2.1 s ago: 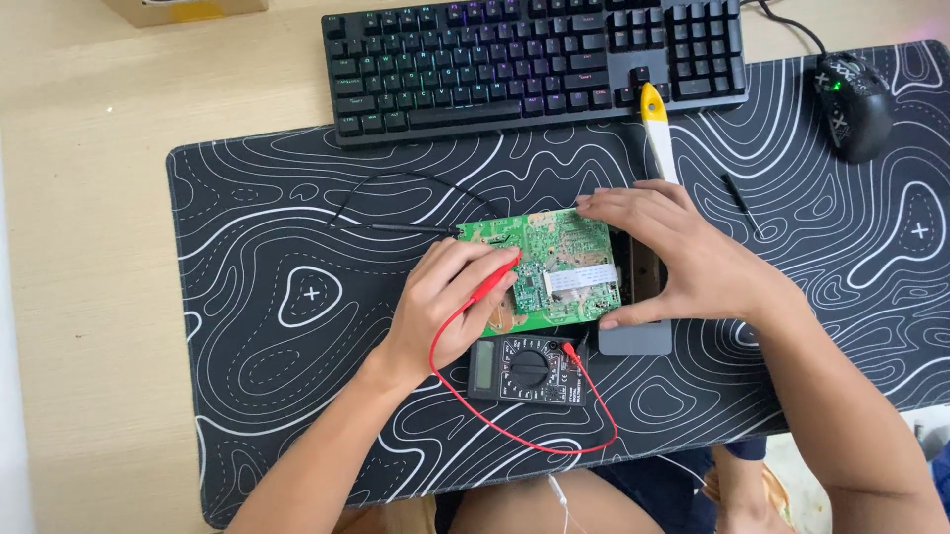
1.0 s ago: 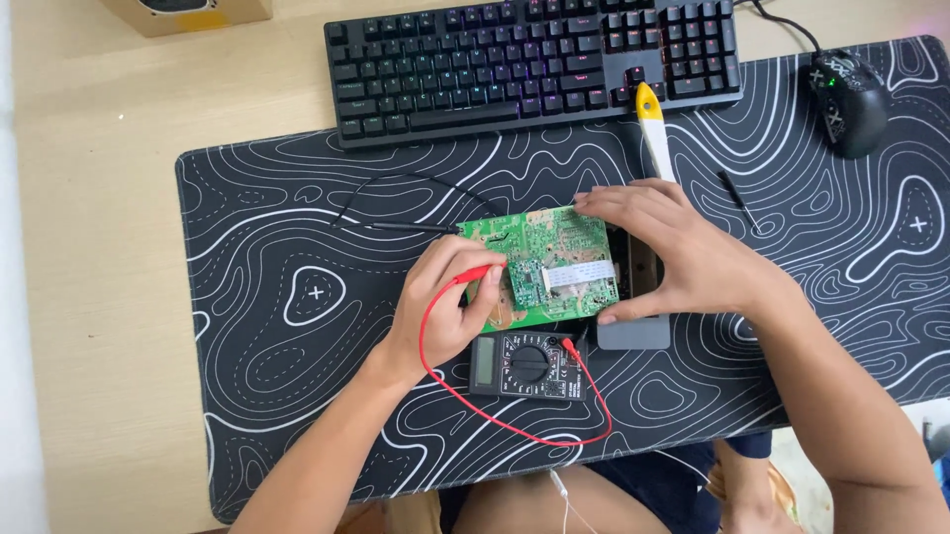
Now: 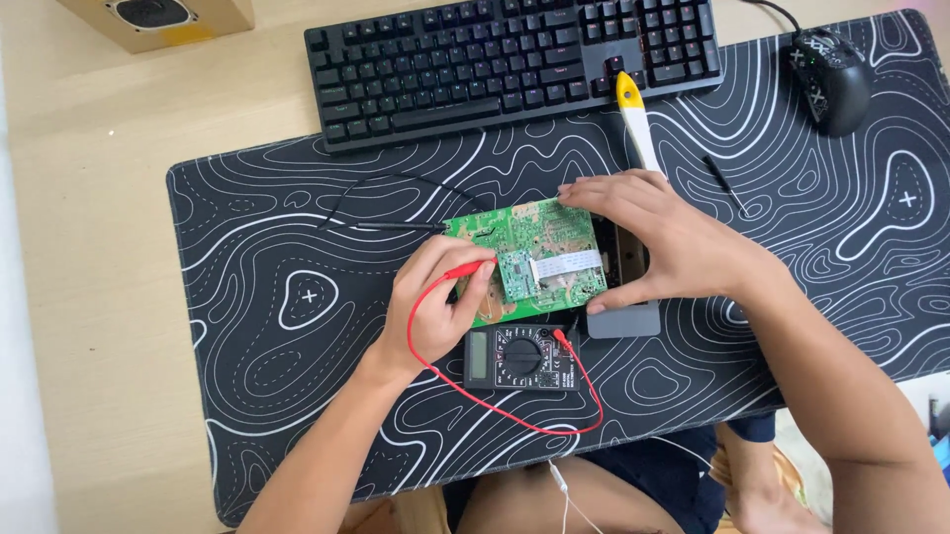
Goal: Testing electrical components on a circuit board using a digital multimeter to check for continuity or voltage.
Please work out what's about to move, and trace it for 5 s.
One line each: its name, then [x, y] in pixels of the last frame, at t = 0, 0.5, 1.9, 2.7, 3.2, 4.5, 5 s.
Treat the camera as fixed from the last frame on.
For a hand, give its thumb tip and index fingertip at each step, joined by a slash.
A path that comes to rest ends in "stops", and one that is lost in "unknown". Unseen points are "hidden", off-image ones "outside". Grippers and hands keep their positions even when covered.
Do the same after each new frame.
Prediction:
left hand: [486, 265]/[491, 257] [484, 260]/[489, 246] [494, 257]/[501, 231] stops

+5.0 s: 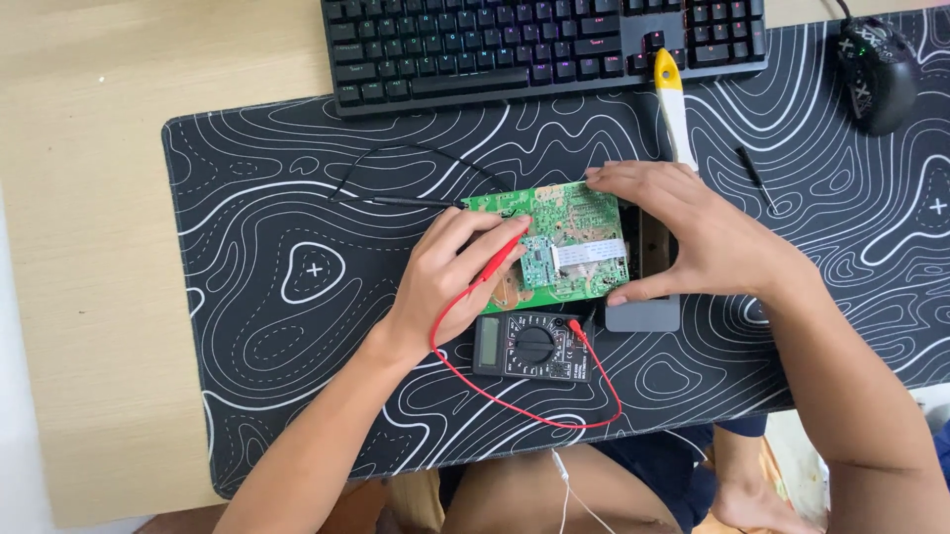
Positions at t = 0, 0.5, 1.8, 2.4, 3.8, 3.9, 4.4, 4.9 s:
red multimeter test probe: [499, 258] [499, 258] [490, 249] [487, 250] [478, 254] stops
left hand: [517, 243]/[525, 220] [517, 243]/[525, 220] [508, 246]/[518, 227] [503, 247]/[514, 227] [499, 247]/[507, 233] stops

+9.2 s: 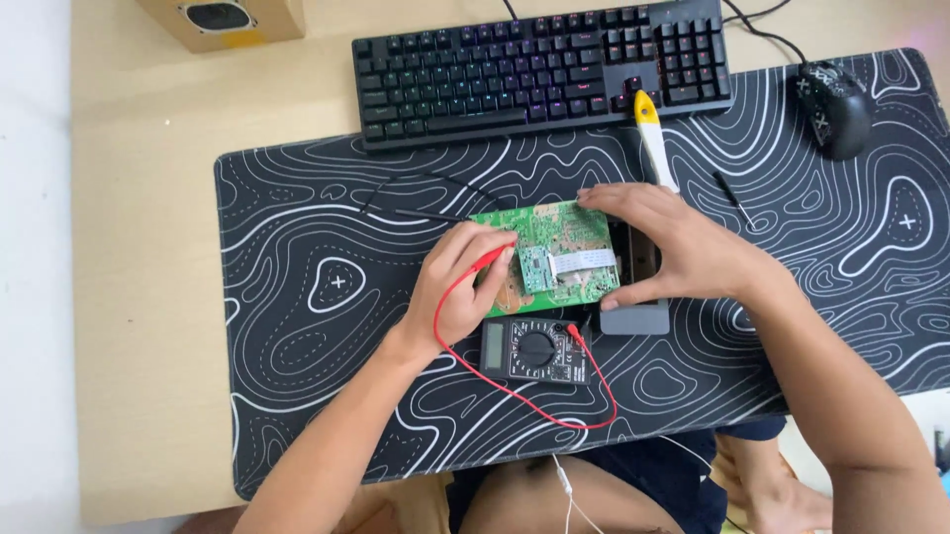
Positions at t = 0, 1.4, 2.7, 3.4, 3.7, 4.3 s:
red multimeter test probe: [491, 257] [496, 258] [474, 241] stops
left hand: [512, 249]/[521, 237] [514, 249]/[529, 233] [488, 237]/[499, 231] stops

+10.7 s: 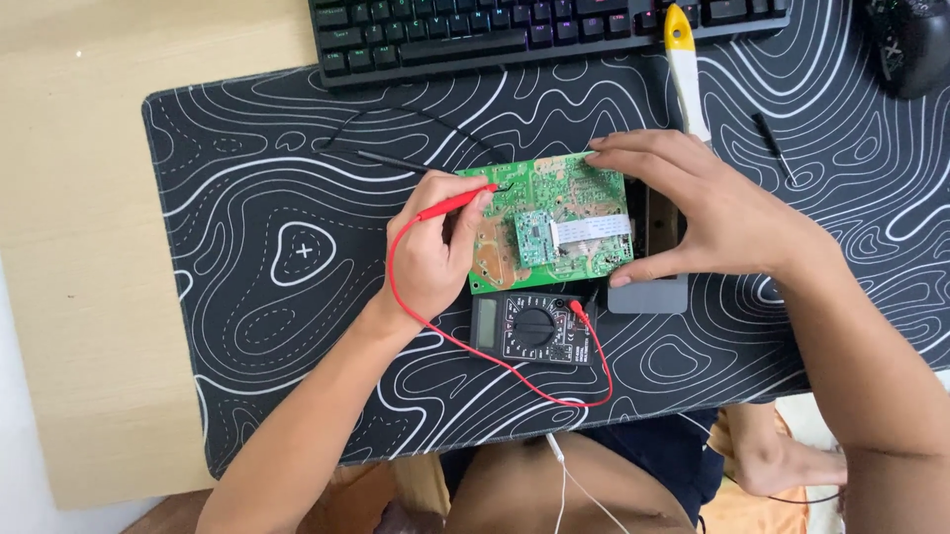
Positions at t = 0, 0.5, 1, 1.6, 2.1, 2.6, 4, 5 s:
right hand: [620, 290]/[591, 160] [620, 290]/[592, 159] [620, 291]/[591, 161] [618, 287]/[590, 159] [620, 286]/[591, 159] [623, 288]/[593, 152] [623, 288]/[604, 141] [622, 287]/[604, 142]

